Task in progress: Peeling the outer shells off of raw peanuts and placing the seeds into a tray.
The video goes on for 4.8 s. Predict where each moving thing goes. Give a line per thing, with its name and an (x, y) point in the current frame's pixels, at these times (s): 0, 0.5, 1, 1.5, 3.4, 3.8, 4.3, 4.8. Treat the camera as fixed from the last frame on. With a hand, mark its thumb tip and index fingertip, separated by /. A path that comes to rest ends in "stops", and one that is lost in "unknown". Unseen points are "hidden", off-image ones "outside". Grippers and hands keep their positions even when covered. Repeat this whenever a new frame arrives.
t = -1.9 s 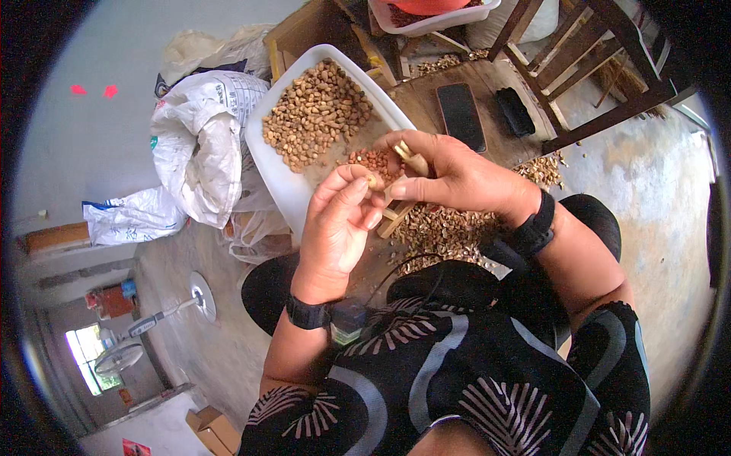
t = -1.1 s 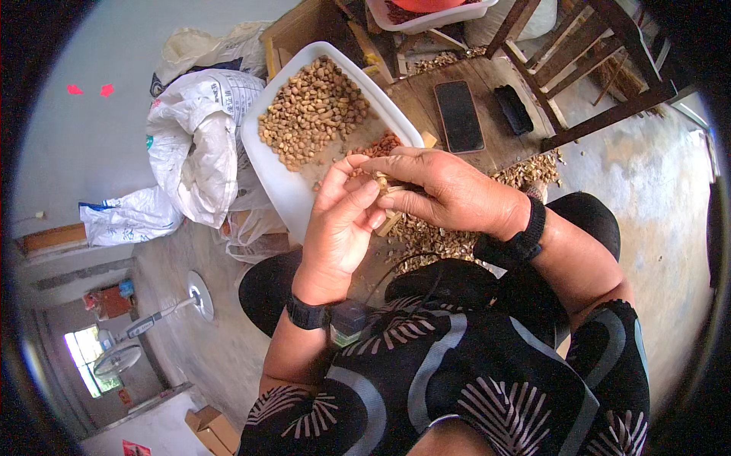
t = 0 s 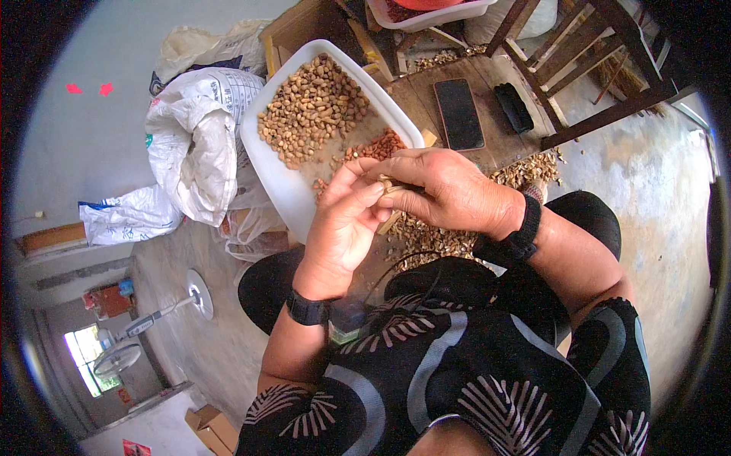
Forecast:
bamboo peanut-cracking tongs: (399, 186) (396, 192) (401, 191) hidden (427, 169) (434, 158) stops
peanut pod: (385, 184) (383, 192) (387, 191) hidden (394, 178) (394, 165) (394, 172) (378, 202)
left hand: (375, 184)/(375, 161) (380, 201)/(381, 165) (380, 194)/(385, 163) (387, 184)/(384, 171) (384, 174)/(402, 180) (388, 174)/(401, 180) (379, 180)/(392, 181) (363, 176)/(389, 178)
right hand: (389, 201)/(378, 173) (388, 207)/(378, 184) (390, 209)/(379, 184) (387, 212)/(380, 190) (394, 187)/(396, 185) (404, 163)/(395, 169) (395, 172)/(383, 167) (398, 175)/(391, 172)

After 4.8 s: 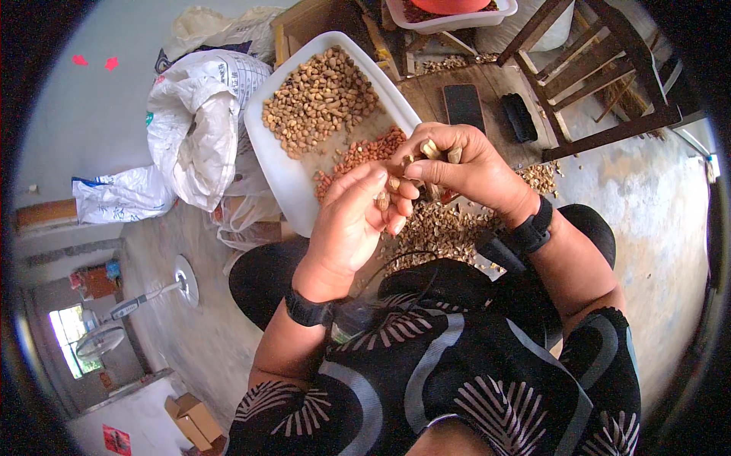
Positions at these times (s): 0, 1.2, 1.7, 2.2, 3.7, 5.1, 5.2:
bamboo peanut-cracking tongs: (441, 156) (428, 160) (436, 173) (411, 177) (394, 187) (427, 188) (426, 187)
peanut pod: (385, 196) (374, 207) (290, 227) (252, 239) hidden hidden hidden
left hand: (372, 170)/(398, 174) (353, 174)/(394, 174) (274, 216)/(291, 210) (249, 244)/(250, 221) (247, 212)/(258, 201) (353, 193)/(366, 188) (355, 191)/(377, 190)
right hand: (409, 171)/(401, 168) (401, 181)/(402, 180) (407, 180)/(410, 186) (395, 177)/(398, 182) (367, 198)/(374, 202) (392, 212)/(393, 202) (393, 209)/(396, 201)

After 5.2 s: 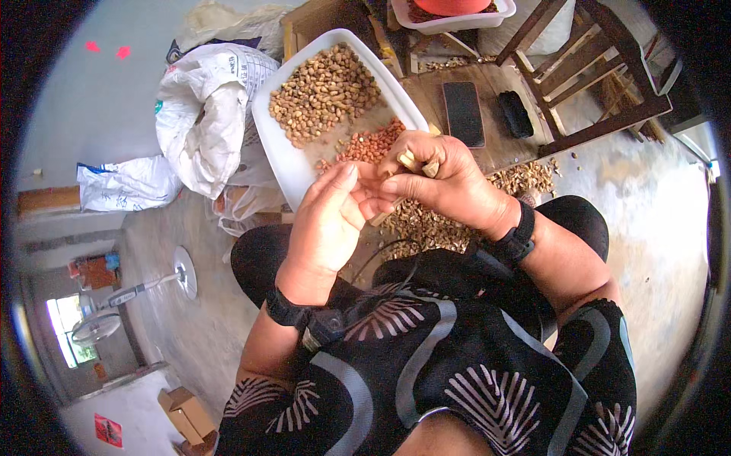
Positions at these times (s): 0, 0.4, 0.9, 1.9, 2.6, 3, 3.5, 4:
bamboo peanut-cracking tongs: (419, 165) (420, 164) (425, 167) (406, 176) (404, 154) (399, 162) (403, 159) (421, 157)
peanut pod: (384, 178) (386, 177) (390, 176) (391, 173) (395, 155) (389, 161) (391, 159) (385, 167)
left hand: (353, 168)/(374, 168) (370, 169)/(389, 171) (373, 168)/(394, 173) (375, 170)/(383, 179) (338, 150)/(383, 159) (358, 157)/(390, 166) (369, 158)/(394, 162) (368, 163)/(381, 169)
right hand: (388, 185)/(391, 178) (388, 189)/(394, 178) (390, 190)/(398, 180) (392, 198)/(376, 157) (397, 170)/(397, 155) (394, 173)/(392, 164) (397, 175)/(388, 157) (396, 185)/(385, 155)

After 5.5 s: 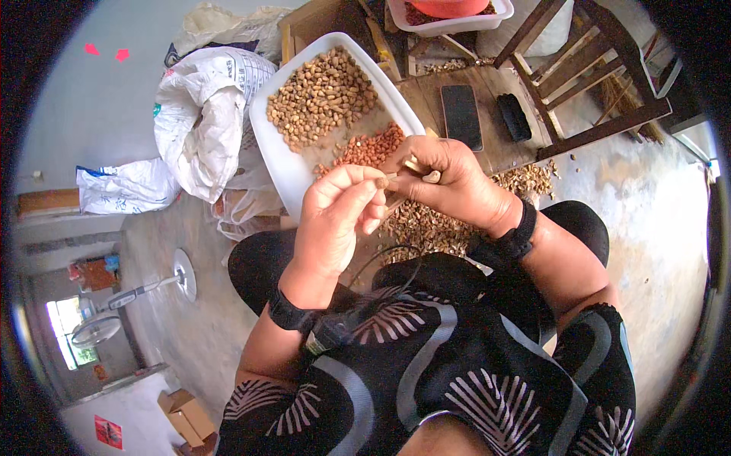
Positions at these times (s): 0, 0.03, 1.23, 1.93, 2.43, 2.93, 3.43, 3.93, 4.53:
bamboo peanut-cracking tongs: (423, 171) (423, 171) (426, 158) (437, 147) (435, 152) (426, 154) (421, 156) (425, 161) (416, 171)
peanut pod: (383, 181) (383, 181) (396, 165) (395, 153) (401, 156) (384, 163) (388, 160) (388, 155) (352, 148)
left hand: (370, 182)/(381, 178) (370, 182)/(381, 178) (399, 169)/(386, 178) (381, 146)/(384, 178) (388, 147)/(388, 175) (368, 150)/(370, 180) (379, 154)/(382, 184) (387, 157)/(394, 177) (351, 148)/(357, 167)
right hand: (395, 187)/(396, 173) (394, 188)/(394, 174) (399, 174)/(399, 167) (405, 149)/(403, 156) (406, 166)/(405, 160) (401, 164)/(396, 162) (395, 162)/(403, 159) (394, 142)/(406, 161) (389, 143)/(391, 155)

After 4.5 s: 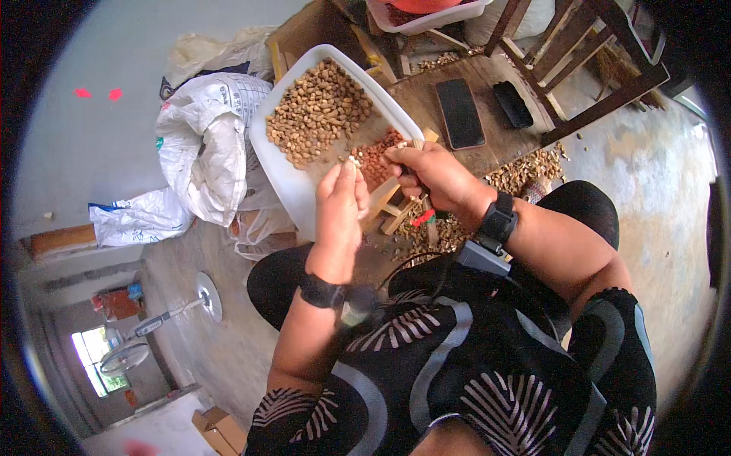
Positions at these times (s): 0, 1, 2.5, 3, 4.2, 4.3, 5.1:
left hand: (351, 162)/(359, 179) (355, 245)/(360, 247) (295, 259)/(299, 262) (358, 254)/(360, 257) (375, 151)/(371, 145) (376, 151)/(372, 146) (354, 153)/(354, 155)
right hand: (388, 152)/(391, 163) (412, 229)/(411, 220) (416, 228)/(419, 221) (415, 229)/(412, 221) (432, 228)/(431, 223) (432, 227)/(431, 223) (434, 225)/(435, 219)

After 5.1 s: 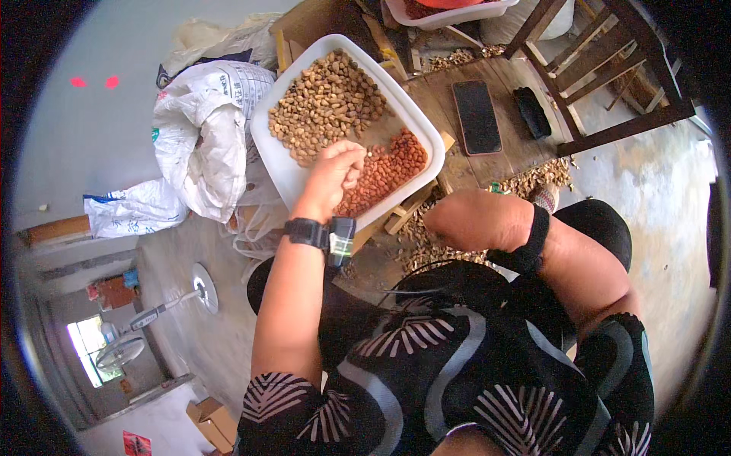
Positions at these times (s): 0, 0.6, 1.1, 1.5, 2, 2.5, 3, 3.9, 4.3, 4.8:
bamboo peanut-cracking tongs: hidden hidden hidden (428, 172) (414, 179) (410, 185) (407, 186) (413, 188) (431, 175) (438, 167)
peanut pod: hidden hidden hidden (357, 156) (380, 188) (396, 187) (396, 189) (399, 187) (396, 181) (403, 181)
left hand: (364, 154)/(363, 157) (349, 137)/(352, 135) (357, 132)/(357, 127) (349, 148)/(351, 150) (371, 198)/(372, 182) (389, 200)/(382, 183) (395, 196)/(386, 179) (397, 198)/(392, 184) (401, 193)/(393, 171) (396, 184)/(396, 175)
right hand: (447, 236)/(447, 229) (443, 205)/(451, 193) (448, 206)/(450, 193) (420, 199)/(423, 179) (406, 200)/(412, 192) (404, 208)/(390, 180) (400, 204)/(399, 191) (400, 207)/(397, 192) (403, 195)/(399, 187) (407, 189)/(408, 188)

